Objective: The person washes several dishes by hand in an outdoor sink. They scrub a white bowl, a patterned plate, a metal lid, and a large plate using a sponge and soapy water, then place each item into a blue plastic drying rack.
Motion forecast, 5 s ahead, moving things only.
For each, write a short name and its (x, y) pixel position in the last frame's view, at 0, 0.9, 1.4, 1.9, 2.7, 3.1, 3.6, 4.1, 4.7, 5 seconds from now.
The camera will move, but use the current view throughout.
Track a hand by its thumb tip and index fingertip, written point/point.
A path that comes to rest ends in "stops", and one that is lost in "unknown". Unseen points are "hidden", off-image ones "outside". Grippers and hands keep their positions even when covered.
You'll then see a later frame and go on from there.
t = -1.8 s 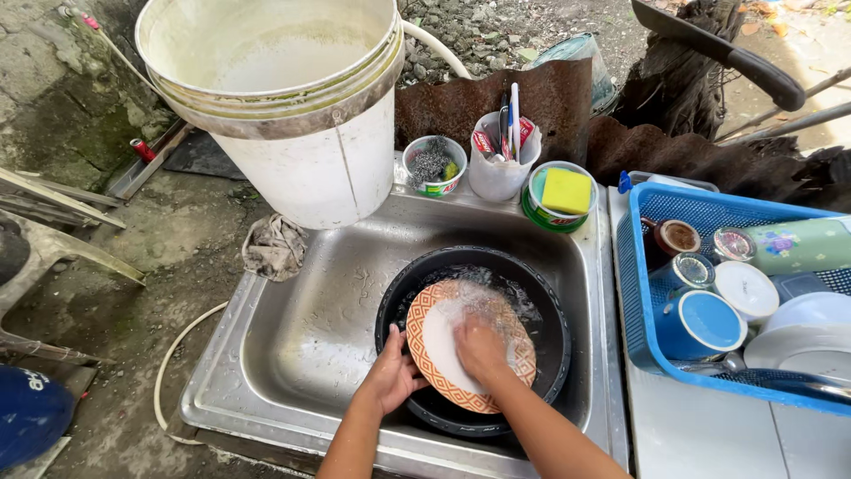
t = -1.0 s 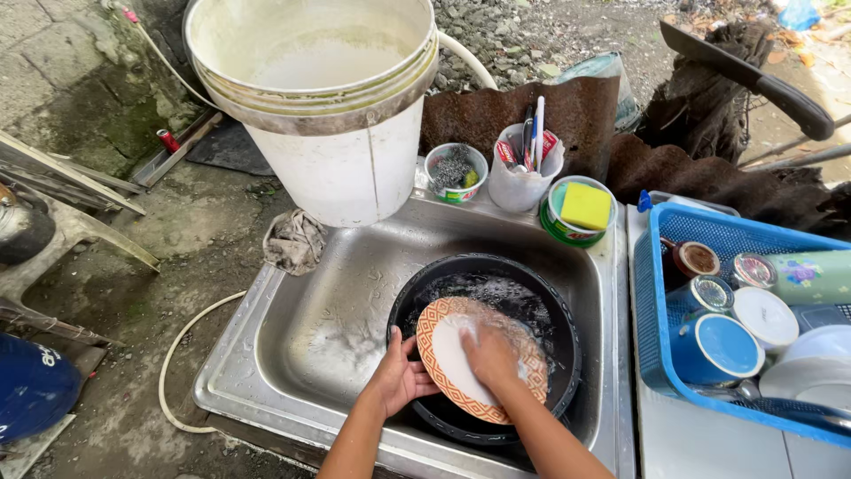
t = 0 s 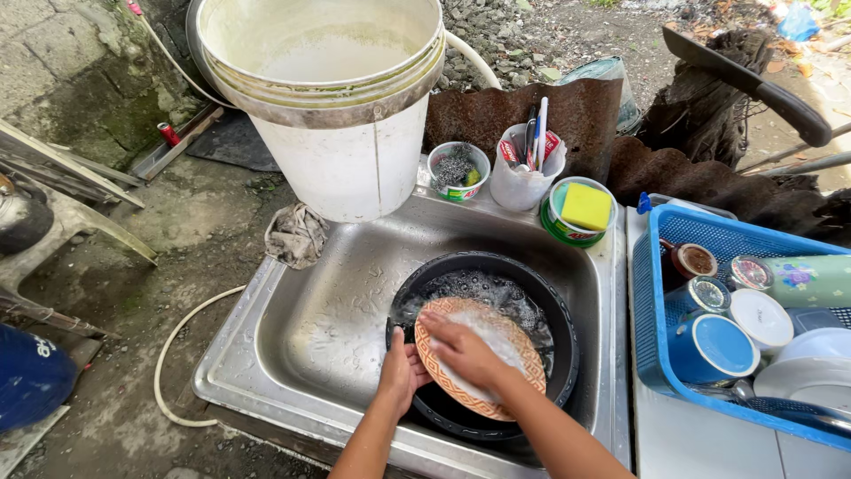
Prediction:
orange-patterned plate with beige underside: (480, 358) (463, 345) (461, 326) (460, 326) (454, 354) (456, 355) (456, 353) (461, 351) (463, 356) (455, 356)
left hand: (393, 326)/(429, 341) (416, 346)/(430, 337) (402, 323)/(431, 330) (398, 322)/(413, 315) (406, 346)/(411, 337) (401, 340)/(411, 337) (409, 359)/(407, 340) (412, 358)/(413, 343) (409, 353)/(411, 343) (410, 350)/(417, 346)
right hand: (434, 341)/(422, 315) (463, 394)/(459, 361) (445, 395)/(454, 345) (524, 330)/(519, 331) (433, 362)/(428, 326) (448, 365)/(440, 359) (438, 365)/(428, 336) (472, 333)/(478, 311) (471, 326)/(495, 304) (464, 344)/(461, 317)

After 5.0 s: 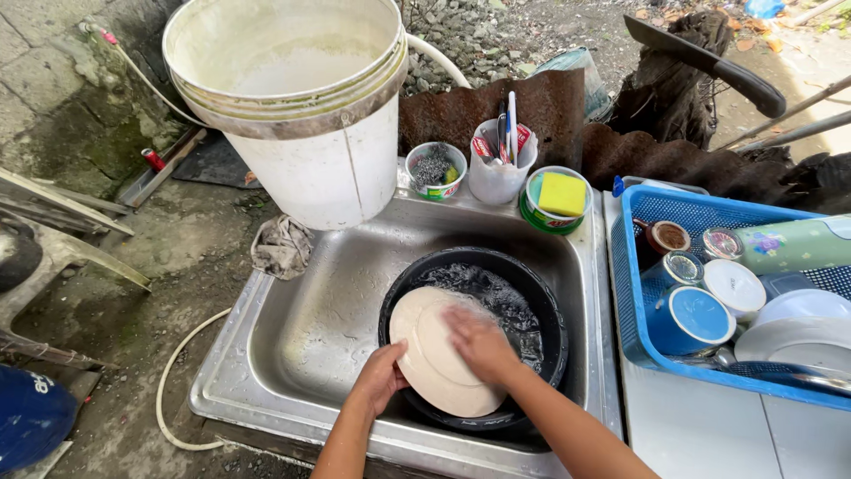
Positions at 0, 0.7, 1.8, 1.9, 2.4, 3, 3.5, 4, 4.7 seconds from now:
orange-patterned plate with beige underside: (449, 351) (457, 359) (460, 352) (463, 354) (460, 351) (463, 355) (462, 354) (464, 348) (484, 331)
left hand: (405, 348)/(412, 344) (410, 349)/(416, 340) (400, 338)/(409, 330) (404, 347)/(407, 330) (421, 382)/(429, 346) (418, 354)/(418, 338) (415, 351)/(408, 335) (424, 351)/(419, 332) (473, 334)/(463, 300)
right hand: (456, 338)/(453, 313) (428, 324)/(439, 300) (508, 299)/(501, 300) (497, 291)/(471, 299) (429, 319)/(436, 293) (453, 339)/(459, 321) (428, 356)/(432, 320) (509, 330)/(519, 320) (493, 329)/(504, 314)

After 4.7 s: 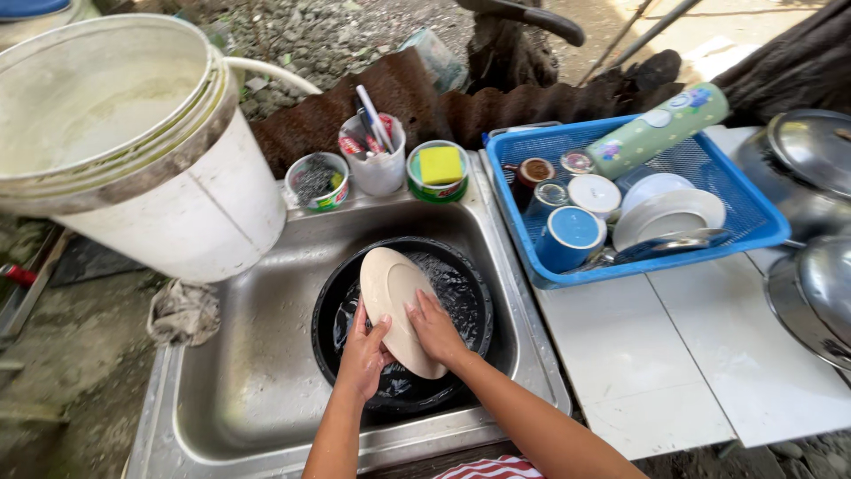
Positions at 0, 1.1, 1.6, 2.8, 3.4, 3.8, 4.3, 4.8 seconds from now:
orange-patterned plate with beige underside: (404, 313) (381, 323) (384, 315) (572, 170) (579, 174) stops
round metal pot lid: (838, 295) (838, 295) (838, 295) (838, 295) (838, 295) outside outside (417, 292)
left hand: (386, 320)/(370, 293) (359, 361)/(329, 353) (347, 326)/(353, 324) (380, 365)/(381, 359) (385, 367)/(385, 360) (384, 373)/(384, 365) (386, 367)/(385, 361) (334, 340)/(368, 339)
right hand: (409, 307)/(418, 289) (413, 328)/(418, 297) (426, 308)/(439, 292) (615, 187)/(629, 179) (770, 240)/(768, 230) outside outside (457, 282)/(432, 281)

